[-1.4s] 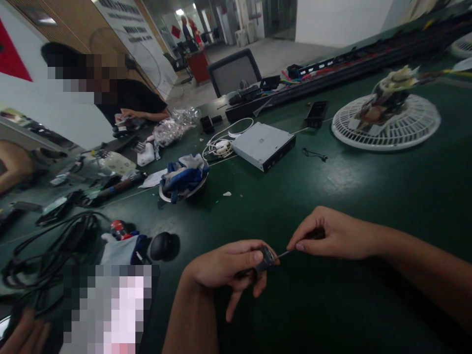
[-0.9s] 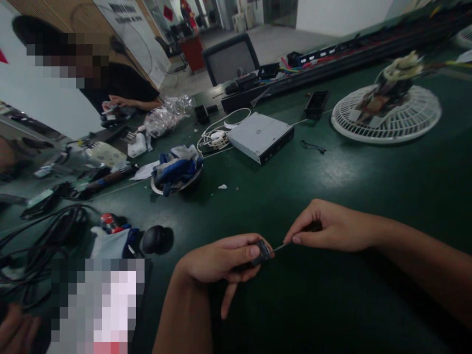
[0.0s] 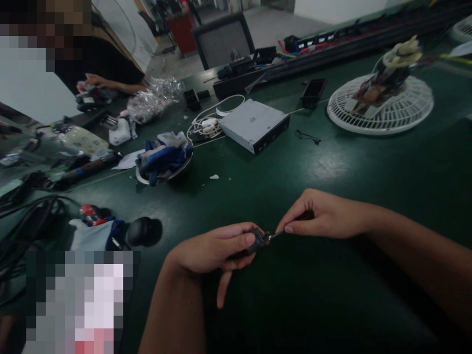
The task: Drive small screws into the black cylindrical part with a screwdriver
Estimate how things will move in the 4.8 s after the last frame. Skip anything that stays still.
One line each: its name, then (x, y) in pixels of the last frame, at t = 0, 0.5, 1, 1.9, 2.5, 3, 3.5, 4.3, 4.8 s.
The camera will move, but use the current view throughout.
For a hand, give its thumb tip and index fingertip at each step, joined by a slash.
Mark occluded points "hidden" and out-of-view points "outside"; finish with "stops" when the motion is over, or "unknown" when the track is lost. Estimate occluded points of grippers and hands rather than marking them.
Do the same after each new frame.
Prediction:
black cylindrical part: (255, 241) (250, 240) (248, 236) (259, 240) (260, 245) (263, 247) (218, 198) hidden hidden
thin screwdriver: (288, 227) (287, 222) (277, 209) (287, 201) (277, 208) (276, 211) (281, 186) (284, 174) (294, 171)
small round metal disc: (266, 237) (271, 218) (271, 218) (266, 227) hidden hidden (218, 190) hidden hidden
left hand: (259, 239)/(265, 245) (254, 235)/(263, 243) (251, 232)/(259, 241) (263, 236)/(274, 244) (266, 242)/(275, 250) (270, 242)/(278, 249) (237, 189)/(231, 185) (280, 237)/(284, 232) (274, 214)/(271, 206)
right hand: (287, 234)/(275, 238) (281, 214)/(281, 226) (274, 229)/(279, 222) (270, 234)/(283, 226) (269, 236)/(273, 229) (271, 236)/(283, 229) (282, 188)/(279, 201) (286, 175)/(277, 178) (291, 176)/(291, 172)

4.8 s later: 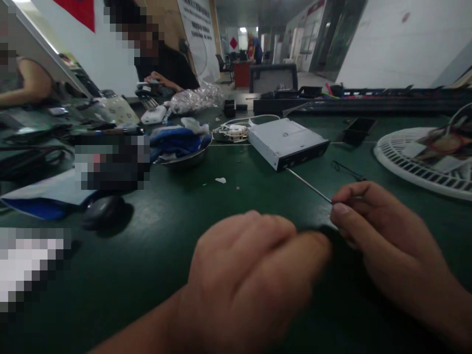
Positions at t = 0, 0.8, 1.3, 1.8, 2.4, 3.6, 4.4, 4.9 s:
black cylindrical part: hidden (255, 208) (258, 212) (261, 213) (264, 240) (282, 233) (291, 243) (294, 249)
thin screwdriver: (333, 204) (307, 214) (314, 210) (319, 217) (312, 198) (312, 217) (315, 207) (308, 202)
small round metal disc: hidden (262, 206) (266, 210) (283, 215) (290, 214) (305, 236) hidden hidden
left hand: (292, 262)/(289, 245) (263, 217)/(268, 193) (269, 222)/(259, 204) (269, 227)/(267, 208) (277, 249)/(288, 218) (278, 249)/(293, 226) (281, 249)/(300, 232) (286, 251)/(309, 235)
right hand: (329, 208)/(328, 204) (313, 220)/(301, 213) (323, 209)/(310, 209) (323, 213)/(311, 217) (321, 213)/(305, 200) (311, 240)/(302, 230) (309, 239)/(309, 225) (306, 246)/(300, 214)

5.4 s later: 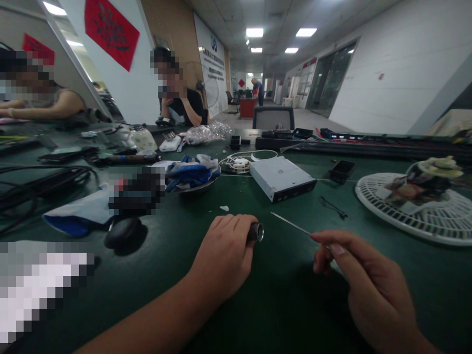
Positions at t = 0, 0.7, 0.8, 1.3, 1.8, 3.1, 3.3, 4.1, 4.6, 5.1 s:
black cylindrical part: (255, 232) (259, 237) (260, 237) (261, 239) (258, 234) (268, 245) (268, 245) (281, 269) stops
thin screwdriver: (310, 236) (305, 248) (306, 243) (304, 249) (309, 222) (290, 242) (298, 237) (307, 233) (301, 235) (298, 236)
small round metal disc: (260, 232) (265, 237) (266, 237) (295, 246) (295, 246) (288, 273) (293, 264) (289, 267) (279, 253) (270, 241)
left hand: (250, 238)/(258, 228) (253, 243)/(265, 231) (254, 243)/(265, 231) (255, 244)/(266, 232) (253, 241)/(261, 229) (262, 252)/(274, 236) (262, 252)/(274, 236) (277, 271)/(291, 257) (277, 276)/(293, 260) (279, 277)/(291, 259)
right hand: (330, 243)/(312, 235) (317, 249)/(302, 248) (319, 245)/(305, 244) (315, 246)/(302, 249) (320, 236)/(307, 223) (289, 284)/(281, 261) (297, 271)/(290, 253) (297, 265)/(301, 255) (297, 270)/(293, 251) (296, 270)/(290, 253)

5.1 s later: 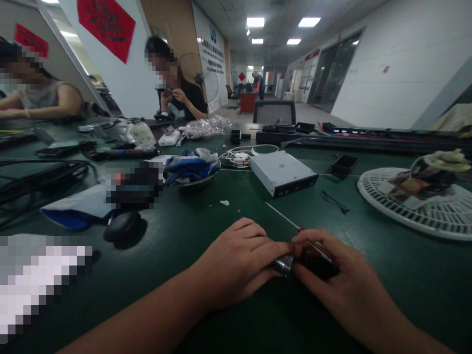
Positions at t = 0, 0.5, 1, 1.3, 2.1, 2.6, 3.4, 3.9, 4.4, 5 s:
black cylindrical part: (283, 265) (256, 228) (257, 229) (258, 229) (257, 231) (255, 229) (252, 226) (249, 229) (258, 229) (264, 229)
thin screwdriver: (299, 230) (303, 235) (302, 246) (302, 247) (300, 238) (301, 231) (286, 229) (285, 238) (291, 223) (294, 223)
small round metal disc: (271, 236) (263, 225) (263, 229) (263, 230) (263, 233) hidden hidden hidden hidden hidden
left hand: (280, 271)/(292, 253) (254, 232)/(259, 220) (252, 233)/(262, 223) stops
right hand: (297, 264)/(291, 247) (318, 244)/(307, 219) (314, 252)/(301, 247) (315, 253)/(302, 249) (313, 247)/(301, 239) (311, 245)/(295, 238) (284, 267)/(271, 234) (282, 268)/(277, 245) (294, 243)/(286, 229) (290, 236)/(290, 226)

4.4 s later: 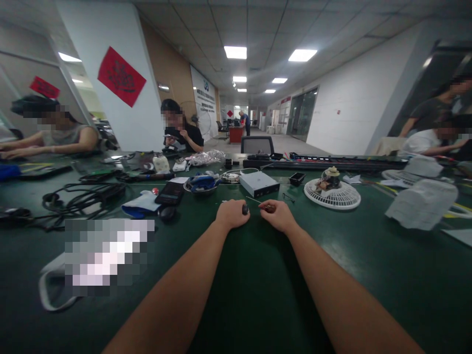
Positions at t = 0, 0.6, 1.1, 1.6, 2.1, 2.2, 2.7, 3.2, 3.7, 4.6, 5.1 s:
black cylindrical part: (245, 209) (248, 209) (248, 209) (249, 211) (253, 212) (253, 212) (254, 214) (252, 210) (253, 213) (247, 206) (245, 205)
left hand: (249, 212)/(244, 210) (251, 214)/(247, 212) (250, 213)/(247, 212) (253, 214)/(249, 214) (259, 216)/(252, 214) (260, 217)/(253, 214) (260, 218)/(255, 213) (257, 215)/(253, 214) (255, 218)/(253, 215) (251, 205)/(247, 210) (249, 207)/(244, 208)
right hand: (262, 212)/(259, 208) (260, 210)/(261, 207) (262, 210)/(261, 203) (260, 211)/(262, 205) (260, 211)/(267, 205) (259, 212)/(266, 206) (257, 212)/(262, 209) (255, 211)/(258, 213) (256, 214)/(259, 213) (264, 201)/(264, 198) (265, 204)/(266, 210)

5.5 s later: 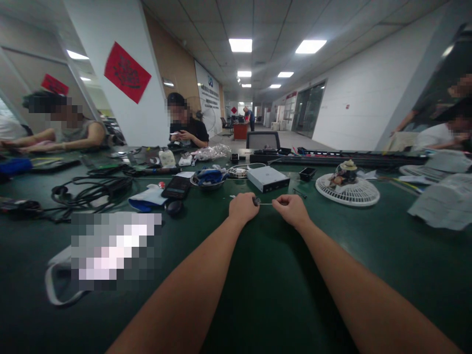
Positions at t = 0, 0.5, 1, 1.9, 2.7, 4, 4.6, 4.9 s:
black cylindrical part: (255, 201) (254, 199) (252, 199) (259, 203) (261, 206) (264, 211) stops
thin screwdriver: (274, 204) (274, 201) (268, 207) (285, 190) (285, 192) (278, 196) stops
left hand: (257, 204)/(255, 204) (255, 201)/(252, 203) (252, 201)/(250, 201) (260, 206)/(258, 204) (262, 209)/(260, 206) (266, 212)/(263, 211) (272, 217)/(272, 210) (266, 214)/(266, 209)
right hand: (274, 201)/(275, 207) (274, 196)/(275, 204) (265, 214)/(274, 217) (278, 200)/(278, 199) (271, 202)/(275, 200) (267, 209)/(274, 209) stops

